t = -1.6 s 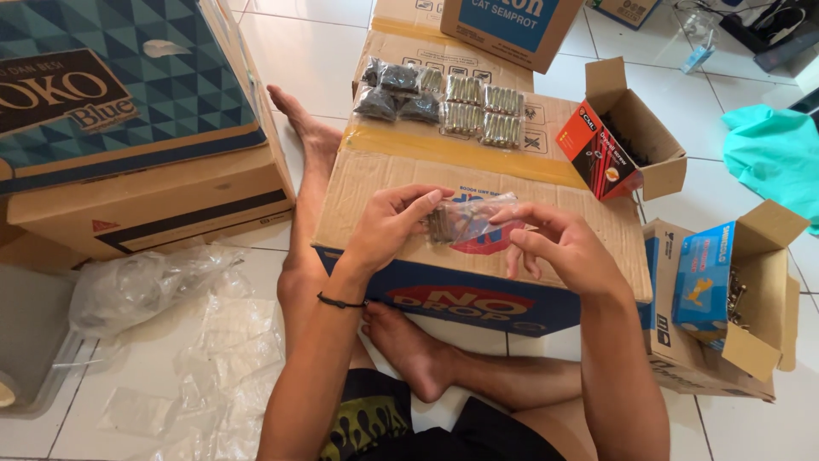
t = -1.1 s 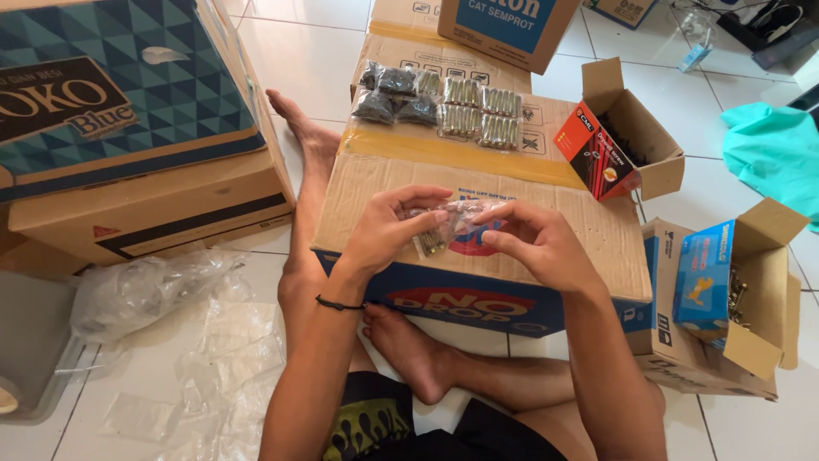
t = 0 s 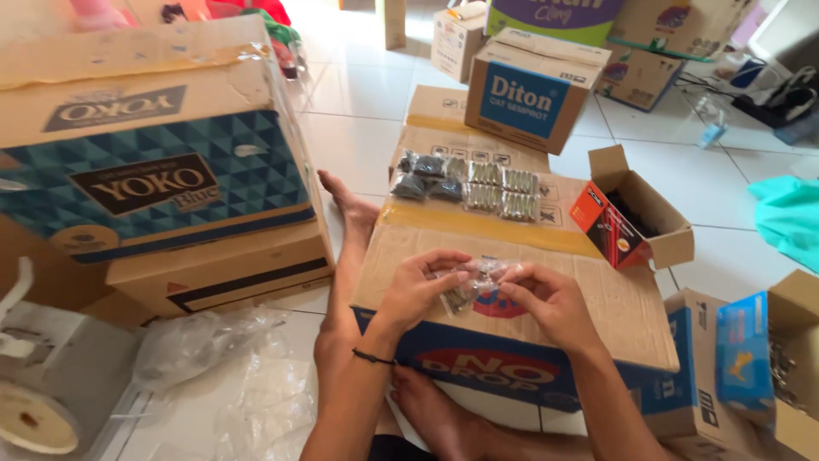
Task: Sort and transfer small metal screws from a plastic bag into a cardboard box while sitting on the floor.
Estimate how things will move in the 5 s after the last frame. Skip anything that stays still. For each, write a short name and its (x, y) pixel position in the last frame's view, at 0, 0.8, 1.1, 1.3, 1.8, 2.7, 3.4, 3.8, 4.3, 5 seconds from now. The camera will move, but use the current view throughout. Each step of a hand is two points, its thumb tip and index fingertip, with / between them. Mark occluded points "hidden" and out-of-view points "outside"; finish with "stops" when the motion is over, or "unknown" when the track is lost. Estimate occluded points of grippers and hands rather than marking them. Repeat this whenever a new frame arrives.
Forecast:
clear plastic bag of screws: (471, 284) (475, 292) (468, 296) (464, 297) (483, 274) (518, 285) (498, 275) (509, 282) (480, 259) (469, 265)
left hand: (472, 278)/(470, 255) (470, 284)/(471, 264) (475, 290)/(473, 266) (473, 287)/(471, 268) (482, 263)/(473, 248) (513, 281)/(512, 267) (487, 273)/(478, 252) (510, 286)/(503, 259) (469, 260)/(463, 253) (454, 265)/(452, 253)
right hand: (502, 286)/(501, 281) (497, 299)/(492, 297) (492, 305)/(482, 303) (496, 299)/(485, 296) (505, 297)/(521, 246) (500, 296)/(500, 286) (489, 296)/(494, 307) (494, 293)/(497, 311) (498, 294)/(499, 267) (498, 297)/(495, 278)

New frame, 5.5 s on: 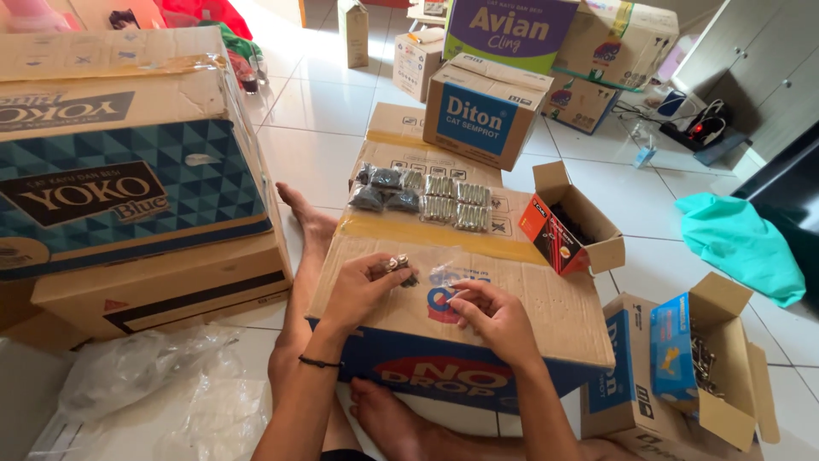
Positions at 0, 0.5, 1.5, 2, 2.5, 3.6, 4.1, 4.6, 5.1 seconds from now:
clear plastic bag of screws: (425, 273) (435, 284) (433, 285) (439, 290) (438, 290) (432, 278) (434, 277) stops
left hand: (409, 273)/(407, 262) (414, 286)/(416, 276) (416, 286)/(418, 278) (419, 295)/(420, 290) (427, 297)/(421, 290) (420, 283)/(429, 275) stops
right hand: (455, 302)/(452, 287) (470, 288)/(484, 256) (453, 313)/(457, 297) (465, 305)/(459, 302) (460, 304)/(458, 313) (705, 345)/(705, 341) (679, 372)/(685, 359) (682, 376)/(687, 373) (682, 374)/(686, 374)

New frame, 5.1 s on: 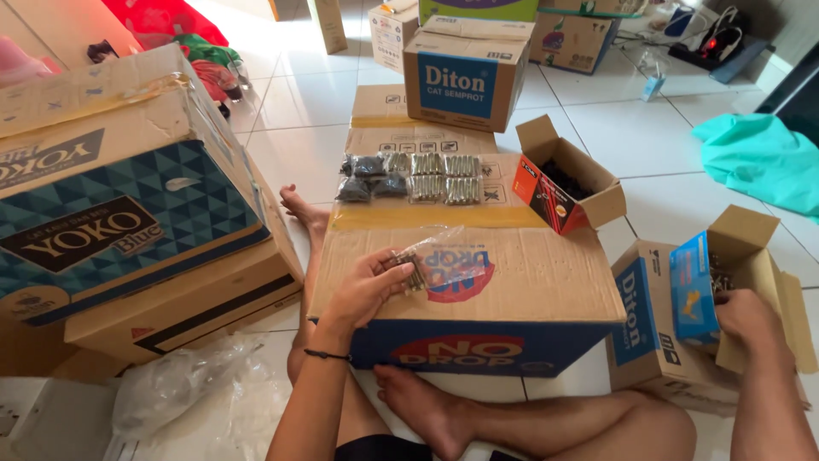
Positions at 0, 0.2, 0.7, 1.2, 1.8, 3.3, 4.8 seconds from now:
metal screw: hidden hidden hidden hidden hidden (727, 246) (486, 262)
left hand: (410, 268)/(420, 257) (409, 270)/(419, 258) (408, 269)/(419, 259) (404, 269)/(415, 261) (396, 263)/(400, 257) (404, 251)/(418, 245) (411, 250)/(418, 234)
right hand: (706, 313)/(712, 312) (713, 314)/(710, 304) (716, 298)/(717, 291) (723, 297)/(726, 286) (720, 300)/(715, 286) (721, 247)/(734, 245) (485, 265)/(483, 259)

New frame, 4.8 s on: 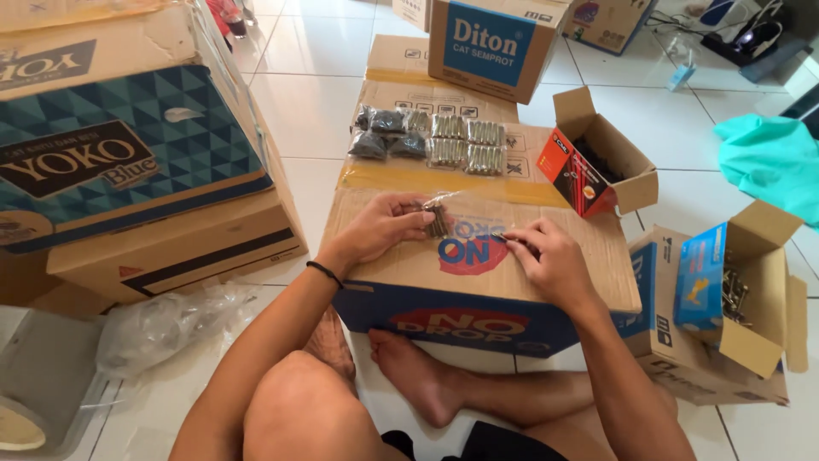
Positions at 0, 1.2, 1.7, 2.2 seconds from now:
metal screw: (509, 239) (516, 192) (483, 207) hidden
right hand: (508, 243)/(506, 236) (515, 191)/(536, 171) (493, 202)/(486, 197) (457, 229)/(449, 217)

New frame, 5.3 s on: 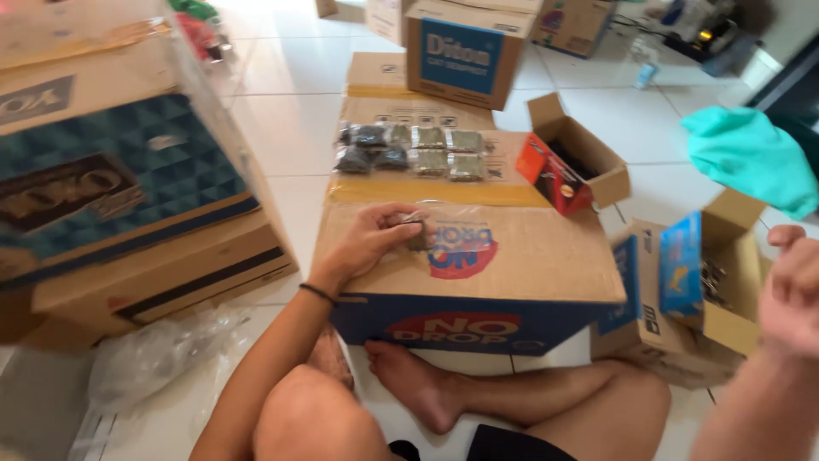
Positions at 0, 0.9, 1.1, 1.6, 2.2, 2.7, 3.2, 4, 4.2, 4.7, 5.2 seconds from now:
metal screw: hidden hidden hidden hidden hidden (731, 261) (529, 224) (438, 228) (432, 230) (431, 229) hidden
left hand: (418, 230)/(428, 214) (426, 231)/(434, 218) (426, 233)/(435, 220) (423, 233)/(433, 219) (421, 238)/(429, 212) (419, 230)/(426, 225) (418, 229)/(421, 219) (417, 225)/(417, 208) (419, 228)/(415, 214) (418, 226)/(412, 207) (421, 229)/(414, 207)
right hand: outside/(807, 306) (697, 293)/(715, 294) (695, 295)/(711, 292) (696, 295)/(706, 292) (701, 294)/(700, 281) (759, 260)/(760, 253) (539, 211)/(555, 208) (453, 239)/(444, 207) (453, 235)/(439, 211) stops

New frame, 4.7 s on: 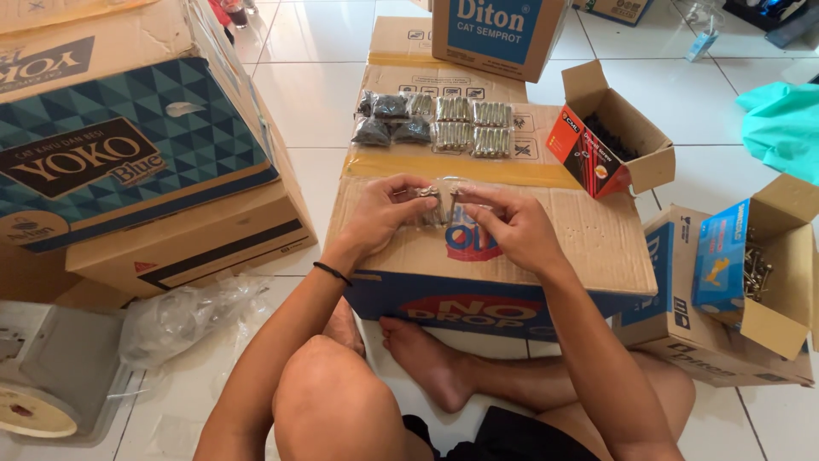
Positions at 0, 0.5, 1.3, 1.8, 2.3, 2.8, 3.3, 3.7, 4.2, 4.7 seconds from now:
clear plastic bag of screws: (447, 205) (449, 204) (453, 207) (450, 209) (461, 203) (459, 205) (468, 209) stops
left hand: (437, 205)/(432, 185) (440, 208)/(434, 184) (432, 197)/(432, 183) (438, 208)/(438, 188) (434, 206)/(435, 183) (439, 196)/(442, 184) (441, 205)/(439, 190) (444, 212)/(440, 187) (446, 209)/(448, 192) (447, 211)/(448, 188)
right hand: (470, 208)/(458, 184) (469, 213)/(455, 186) (494, 196)/(465, 180) (497, 203)/(478, 192) (457, 234)/(454, 216) (461, 217)/(455, 219) (451, 229)/(452, 216) (452, 227)/(451, 220) (453, 228)/(453, 223) (451, 229)/(452, 228)

